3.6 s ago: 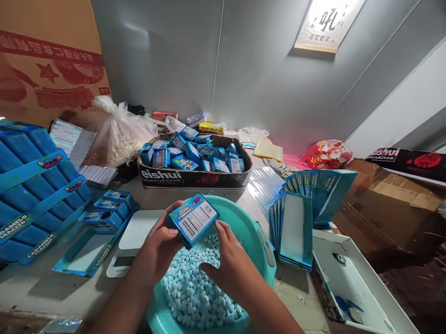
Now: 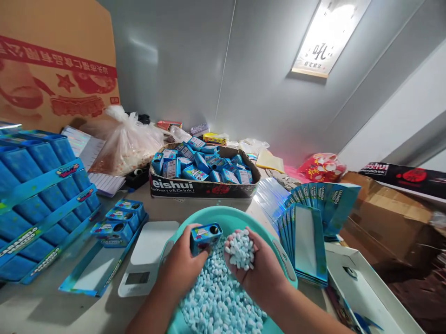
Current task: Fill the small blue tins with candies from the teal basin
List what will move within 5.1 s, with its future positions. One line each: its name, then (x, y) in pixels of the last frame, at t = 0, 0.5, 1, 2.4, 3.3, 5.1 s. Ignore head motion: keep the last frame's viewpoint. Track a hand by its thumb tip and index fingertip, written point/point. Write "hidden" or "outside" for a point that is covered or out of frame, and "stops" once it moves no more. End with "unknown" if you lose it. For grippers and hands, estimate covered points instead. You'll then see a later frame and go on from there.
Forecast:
small blue candy tin: (206, 236) (224, 250) (220, 259) (222, 256) (219, 251) (201, 225)
handful of pale blue candies: (240, 250) (249, 229) hidden (234, 240) hidden hidden
left hand: (207, 244)/(200, 225) (223, 262)/(219, 242) (220, 270)/(222, 246) (226, 264)/(228, 247) (222, 260)/(219, 241) (208, 232)/(201, 218)
right hand: (242, 228)/(239, 230) (253, 211)/(255, 222) unknown

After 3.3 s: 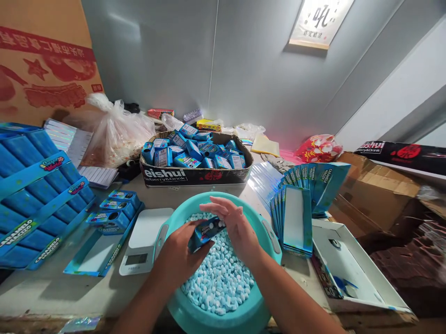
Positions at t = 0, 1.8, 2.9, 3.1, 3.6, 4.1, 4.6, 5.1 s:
small blue candy tin: (207, 232) (190, 210) (204, 227) (204, 227) (204, 231) (209, 231) (212, 230) (208, 235)
handful of pale blue candies: hidden hidden (227, 209) (225, 213) (223, 215) (225, 220) (221, 221) (219, 221)
left hand: (210, 240)/(208, 223) (197, 215)/(190, 203) (208, 237)/(209, 218) (207, 236)/(210, 217) (210, 238)/(212, 219) (210, 240)/(212, 219) (215, 240)/(216, 219) (208, 239)/(208, 219)

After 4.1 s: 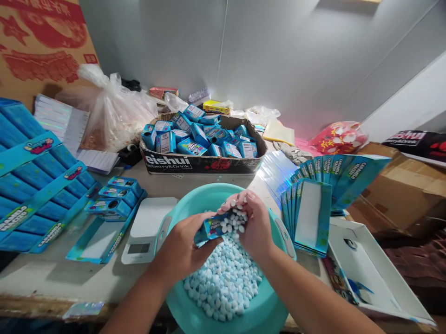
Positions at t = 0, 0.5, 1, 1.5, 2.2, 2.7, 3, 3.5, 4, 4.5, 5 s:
small blue candy tin: (215, 229) (219, 228) (214, 235) (210, 229) (212, 227) (211, 234) (211, 238) (202, 225) (203, 224) (208, 229) (210, 230)
handful of pale blue candies: (236, 221) (231, 223) (229, 224) (238, 222) (225, 223) (229, 229) (230, 234) (223, 217) hidden hidden hidden
left hand: (217, 239)/(219, 216) (222, 240)/(223, 216) (215, 241)/(215, 216) (218, 240)/(216, 214) (218, 241)/(217, 213) (219, 246)/(218, 220) (216, 245)/(216, 216) (207, 235)/(202, 209) (207, 234)/(203, 209) (211, 240)/(209, 213) (213, 240)/(209, 212)
right hand: (245, 194)/(241, 206) (244, 195)/(238, 208) (244, 205)/(242, 227) (247, 208)/(242, 193) (235, 219)/(231, 205) (244, 214)/(237, 210) (241, 212)/(230, 208) (243, 212)/(233, 216) (227, 218)/(219, 218) (223, 224)/(225, 219) (227, 220)/(224, 226)

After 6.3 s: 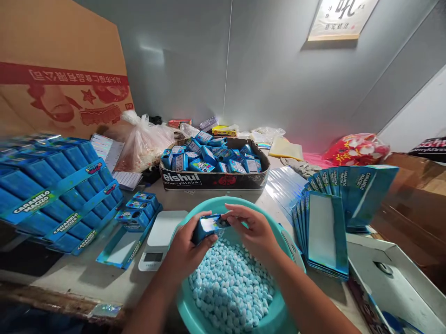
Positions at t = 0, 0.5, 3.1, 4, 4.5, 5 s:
small blue candy tin: (211, 227) (175, 221) (160, 219) (162, 214) (170, 214) (174, 221)
left hand: (214, 234)/(209, 214) (180, 224)/(165, 218) (153, 212)/(145, 203) (171, 221)/(164, 217) (169, 228)/(176, 221) (175, 231)/(174, 218)
right hand: (228, 218)/(222, 208) (224, 226)/(216, 223) (195, 237)/(201, 243) (196, 231)/(205, 239) (206, 214)/(212, 222) (208, 207)/(207, 202)

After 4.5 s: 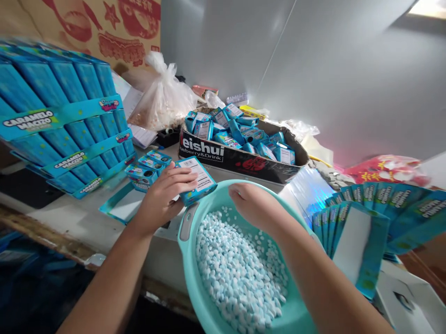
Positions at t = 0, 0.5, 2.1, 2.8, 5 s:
small blue candy tin: (195, 180) (197, 189) (174, 188) stops
left hand: (189, 196)/(201, 190) (196, 201)/(198, 186) (112, 155)/(128, 156) (114, 158)/(128, 158) (188, 181)/(182, 170)
right hand: (232, 192)/(237, 203) (237, 184)/(233, 179) (228, 256)/(218, 258) (211, 197)/(206, 203) (258, 252)/(244, 239)

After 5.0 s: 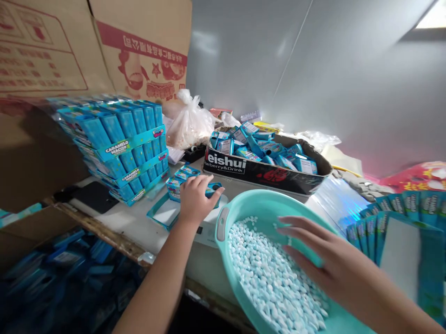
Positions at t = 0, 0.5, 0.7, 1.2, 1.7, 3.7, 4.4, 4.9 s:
small blue candy tin: (211, 194) (173, 191) (175, 188) (174, 194) (171, 194) (177, 190) stops
small blue candy tin: hidden hidden hidden hidden hidden (258, 196) (269, 213) (294, 238)
handful of pale blue candies: hidden hidden hidden hidden hidden (262, 253) (327, 245) (328, 228)
left hand: (221, 188)/(214, 179) (189, 195)/(180, 182) (183, 196)/(176, 183) (190, 193)/(159, 173) (183, 199)/(163, 186) (262, 203)/(255, 186) (275, 213)/(251, 197) (296, 256)/(276, 229)

